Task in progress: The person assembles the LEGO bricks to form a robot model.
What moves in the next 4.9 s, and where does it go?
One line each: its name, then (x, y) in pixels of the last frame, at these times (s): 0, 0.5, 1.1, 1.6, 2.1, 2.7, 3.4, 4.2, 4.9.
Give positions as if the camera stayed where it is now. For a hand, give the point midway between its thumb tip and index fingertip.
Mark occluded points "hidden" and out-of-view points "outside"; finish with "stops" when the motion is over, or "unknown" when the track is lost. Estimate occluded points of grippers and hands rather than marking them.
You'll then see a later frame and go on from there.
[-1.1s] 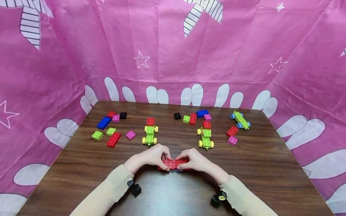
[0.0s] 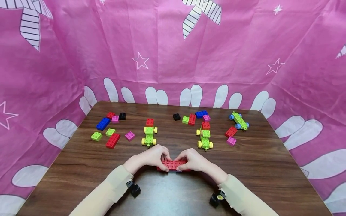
long red and blue brick assembly: (174, 166) (174, 165) (174, 165) (174, 165) (174, 165) (175, 160) (177, 149) (178, 144) (178, 144)
left hand: (173, 169) (173, 169) (166, 167) (162, 168) (162, 168) (164, 160) (165, 146) (155, 123) (153, 121)
right hand: (179, 168) (179, 168) (178, 168) (169, 168) (168, 168) (170, 162) (171, 150) (174, 144) (174, 145)

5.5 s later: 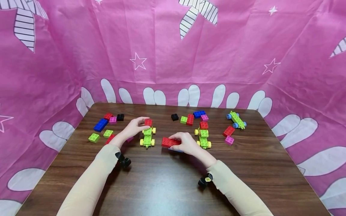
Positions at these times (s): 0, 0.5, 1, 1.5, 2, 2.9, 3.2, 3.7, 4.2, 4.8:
long red and blue brick assembly: (177, 144) (177, 143) (179, 138) (181, 133) (180, 132) (177, 133) stops
green yellow-wheeled base with red brick: (148, 135) (148, 136) (151, 139) (160, 144) (164, 148) stops
left hand: (152, 123) (152, 125) (156, 127) (164, 132) (169, 136) (168, 138) (167, 141) stops
right hand: (172, 144) (173, 143) (175, 138) (177, 134) (176, 132) (172, 134) stops

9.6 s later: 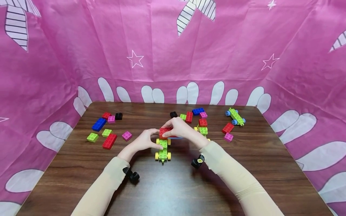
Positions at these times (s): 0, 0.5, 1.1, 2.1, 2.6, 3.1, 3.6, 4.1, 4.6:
green yellow-wheeled base with red brick: (203, 131) (203, 131) (203, 131) (203, 131) (203, 131) (203, 131) (203, 135) (203, 135) (200, 138)
left hand: (166, 141) (167, 141) (165, 139) (175, 126) (185, 128) (190, 131) (189, 135) (188, 135) (187, 133)
right hand: (165, 133) (165, 133) (164, 132) (195, 117) (205, 119) (208, 121) (208, 123) (208, 124) (204, 127)

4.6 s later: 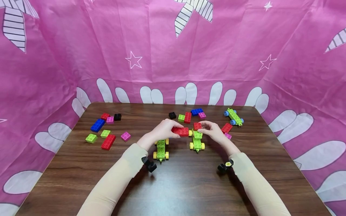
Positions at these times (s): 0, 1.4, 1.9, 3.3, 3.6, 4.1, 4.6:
green yellow-wheeled base with red brick: (197, 138) (185, 146) stops
right hand: (202, 127) (189, 134) (188, 134) (189, 138) stops

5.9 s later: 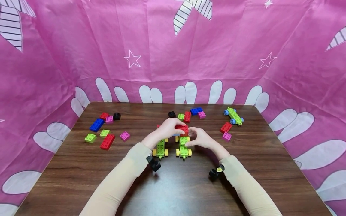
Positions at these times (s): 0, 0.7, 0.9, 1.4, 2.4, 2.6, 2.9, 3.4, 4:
left hand: (189, 129) (189, 130) (189, 130) (189, 131) (174, 120) (165, 118) (152, 117) (133, 116) (122, 115)
right hand: (189, 137) (189, 137) (189, 137) (188, 138) (183, 128) (178, 126) (174, 127) (176, 129) (176, 130)

